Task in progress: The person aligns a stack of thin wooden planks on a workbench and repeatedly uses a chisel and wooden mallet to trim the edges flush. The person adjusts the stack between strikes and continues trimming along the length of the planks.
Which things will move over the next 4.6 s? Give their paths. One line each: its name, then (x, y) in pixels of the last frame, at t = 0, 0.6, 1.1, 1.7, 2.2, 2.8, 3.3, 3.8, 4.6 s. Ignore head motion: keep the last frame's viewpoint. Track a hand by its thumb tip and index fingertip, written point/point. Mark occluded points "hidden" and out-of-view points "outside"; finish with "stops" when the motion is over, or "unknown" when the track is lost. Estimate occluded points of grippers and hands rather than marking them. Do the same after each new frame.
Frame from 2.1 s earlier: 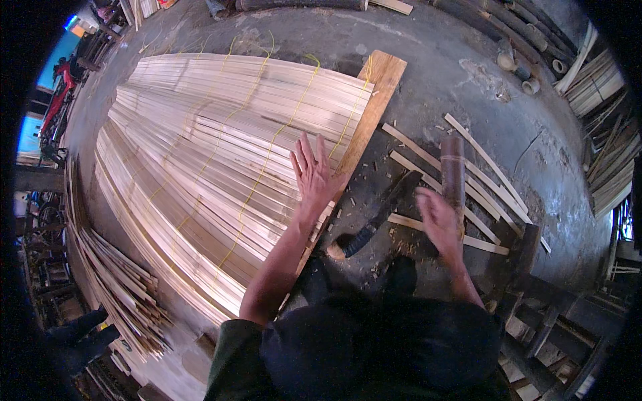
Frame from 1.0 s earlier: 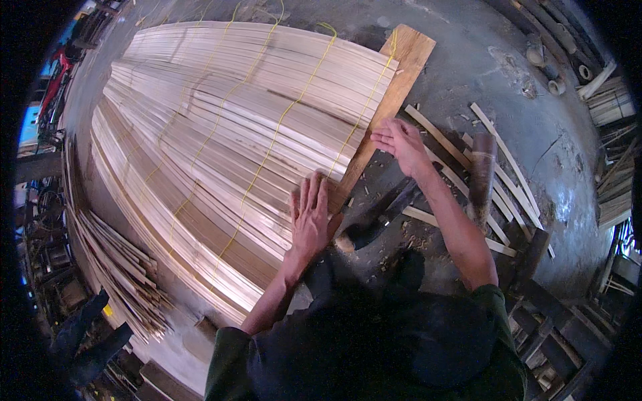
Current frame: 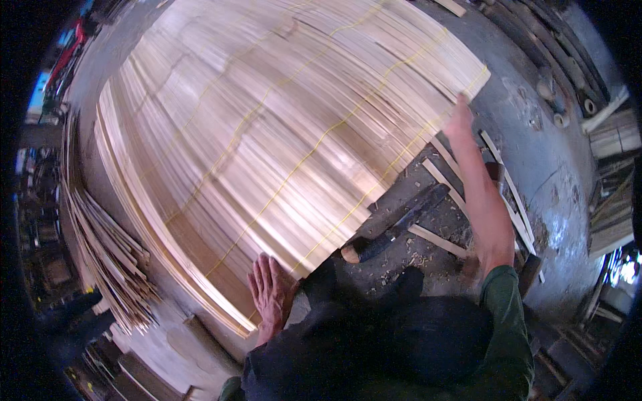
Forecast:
tied bamboo slat mat: (261, 125) (234, 123) (265, 95) (254, 111) (265, 103) (278, 85) (274, 92) (251, 111) (251, 111)
wooden club mallet: (495, 175) (495, 175) (495, 175) (495, 175) (495, 175) (495, 175) (495, 175) (486, 204) (481, 221)
left hand: (297, 283)/(269, 259) (338, 249)/(338, 211) (288, 287)/(287, 255) (291, 290)/(289, 261) (333, 165)/(327, 129) (388, 87)/(382, 60) (390, 84)/(380, 58) (396, 144)/(389, 109) (389, 247)/(374, 239)
right hand: (459, 86)/(450, 87) (456, 81)/(442, 81) (434, 67)/(424, 70) (421, 67)/(442, 68) (410, 60)/(429, 57) (414, 45)/(432, 44) (377, 183)/(380, 154) (463, 251)/(490, 238) (457, 249)/(472, 237)

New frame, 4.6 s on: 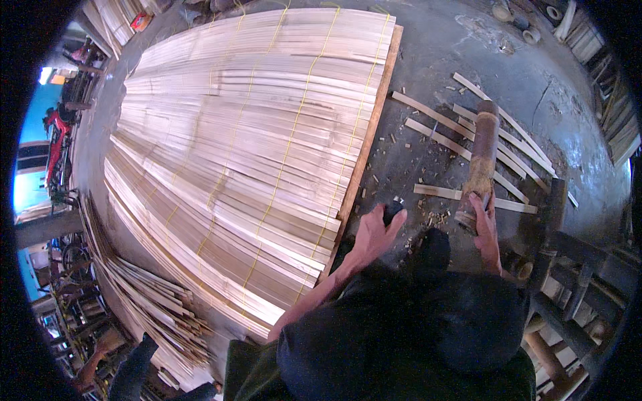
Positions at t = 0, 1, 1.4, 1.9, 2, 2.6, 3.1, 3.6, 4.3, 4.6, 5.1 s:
black-handled machete: (409, 182) (370, 101) (370, 102) (371, 95) (371, 95) (376, 90) (373, 92) (371, 90) (369, 99) (366, 106) (369, 107)
wooden club mallet: (483, 160) (483, 149) (482, 150) (483, 152) (483, 151) (485, 102) (500, 57) (491, 81) (526, 46) (421, 73) (446, 94)
left hand: (403, 214)/(388, 211) (369, 123)/(360, 144) (369, 124)/(360, 145) (368, 115)/(359, 137) (366, 114)/(357, 136) (371, 112)/(360, 133) (369, 114)/(360, 137) (362, 108)/(351, 134) (367, 118)/(356, 142) (366, 124)/(356, 143) (366, 129)/(352, 141)
right hand: (472, 198)/(486, 184) (460, 197)/(475, 184) (459, 195)/(475, 183) (459, 194)/(476, 181) (459, 194)/(475, 180) (467, 171)/(500, 140) (477, 95)/(519, 68) (470, 145)/(503, 113) (493, 76)/(547, 53) (428, 129)/(447, 96) (439, 157)/(462, 127)

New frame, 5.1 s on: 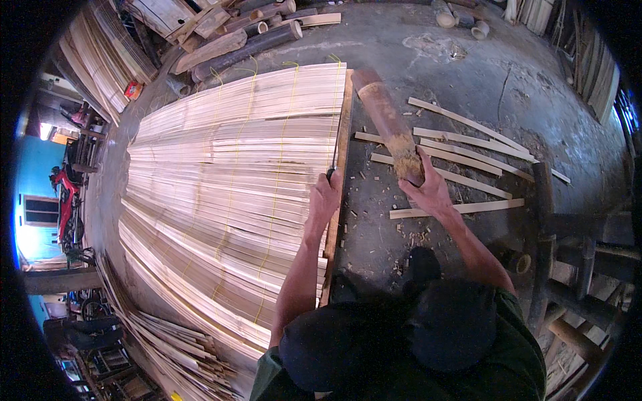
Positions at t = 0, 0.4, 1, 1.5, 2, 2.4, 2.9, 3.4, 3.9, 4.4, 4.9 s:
black-handled machete: (335, 152) (332, 151) (341, 153) (336, 155) (330, 162) (331, 171) (332, 167) (322, 174) (329, 169) (325, 158) (314, 171)
wooden club mallet: (388, 125) (388, 71) (370, 112) (388, 124) (383, 123) (428, 51) (371, 119) (389, 170) stops
left hand: (336, 173)/(328, 184) (334, 171)/(331, 190) (342, 183)/(329, 186) (336, 179)/(326, 191) (331, 185)/(329, 203) (332, 193)/(330, 207) (330, 194)/(327, 203) (328, 201)/(317, 202) (327, 198)/(317, 205) (322, 193)/(324, 209) (312, 205)/(316, 220)
right hand: (402, 182)/(419, 148) (397, 139)/(426, 87) (392, 170)/(406, 133) (404, 187)/(422, 149) (403, 189)/(421, 148) (404, 95)/(445, 44) (387, 180)/(397, 148) (387, 222)/(407, 197) stops

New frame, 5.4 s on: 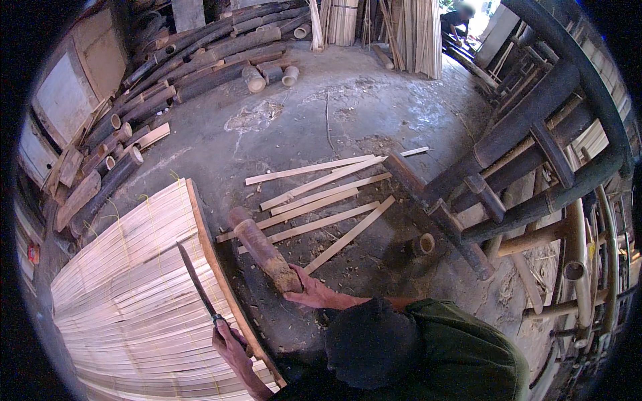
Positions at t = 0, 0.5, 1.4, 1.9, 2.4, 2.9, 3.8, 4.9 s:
black-handled machete: (201, 292) (206, 290) (212, 281) (210, 284) (212, 283) (221, 284) (222, 285) (228, 292)
wooden club mallet: (263, 250) (268, 247) (269, 248) (268, 249) (268, 250) (230, 217) (248, 231) (228, 239)
left hand: (218, 320)/(231, 329) (221, 321)/(234, 328) (223, 299)/(233, 316) (223, 304)/(231, 320) (219, 302)/(231, 320) (233, 306)/(239, 317) (237, 309)/(236, 319) (246, 316)/(241, 325)
right hand: (287, 295)/(292, 264) (289, 294)/(293, 264) (296, 291)/(297, 262) (294, 291)/(296, 261) (293, 291)/(295, 262) (268, 272)/(270, 227) (284, 280)/(283, 241) (275, 280)/(266, 241)

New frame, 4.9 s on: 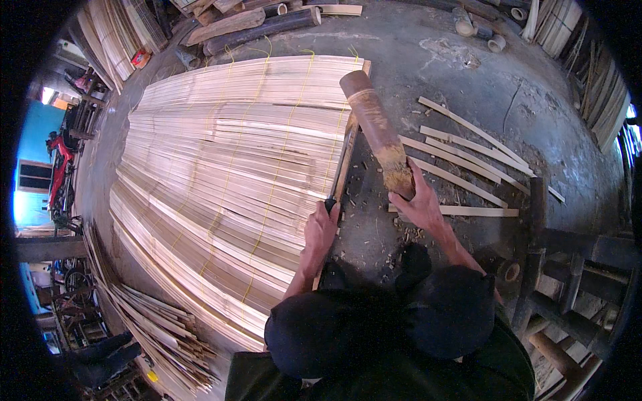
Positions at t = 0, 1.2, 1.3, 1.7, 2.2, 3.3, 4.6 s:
black-handled machete: (339, 175) (331, 193) (332, 193) (333, 193) (329, 200) (325, 205) (322, 219)
wooden club mallet: (379, 132) (377, 130) (382, 116) (360, 143) (374, 131) (380, 120) (389, 106)
left hand: (337, 206)/(325, 210) (331, 217)/(323, 225) (328, 218)/(323, 226) (330, 218)/(325, 227) (327, 226)/(319, 230) (321, 230)/(316, 238) (322, 244)/(316, 251)
right hand: (394, 196)/(411, 159) (391, 198)/(411, 159) (395, 190)/(419, 146) (390, 196)/(408, 156) (392, 199)/(412, 157) (397, 193)/(417, 150) (390, 191)/(422, 133)

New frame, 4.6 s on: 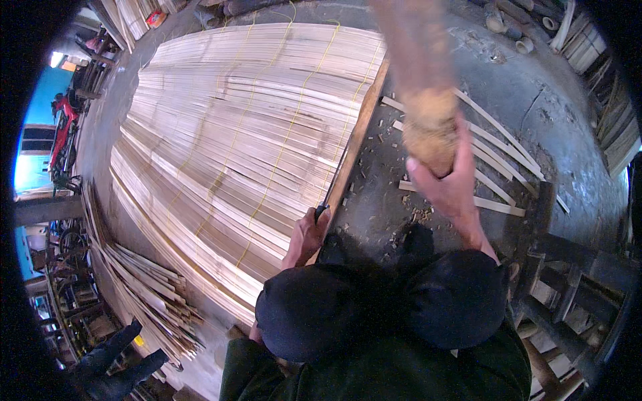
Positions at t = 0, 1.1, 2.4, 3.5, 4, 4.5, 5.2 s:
black-handled machete: (332, 185) (327, 203) (326, 212) (324, 217) (334, 216) (319, 227) (321, 228)
wooden club mallet: (423, 75) (432, 84) (374, 157) (381, 142) (439, 160) (423, 157) (371, 153)
left hand: (328, 211)/(320, 218) (327, 221)/(319, 227) (324, 233)/(315, 239) (322, 241)/(315, 242) (326, 250)/(318, 248) (317, 249)/(314, 252) (318, 250)/(311, 256)
right hand: (413, 160)/(452, 109) (411, 162)/(455, 110) (400, 213)/(410, 176) (403, 209)/(417, 173) (445, 219)/(464, 190) (428, 217)/(449, 186) (405, 227)/(418, 188)

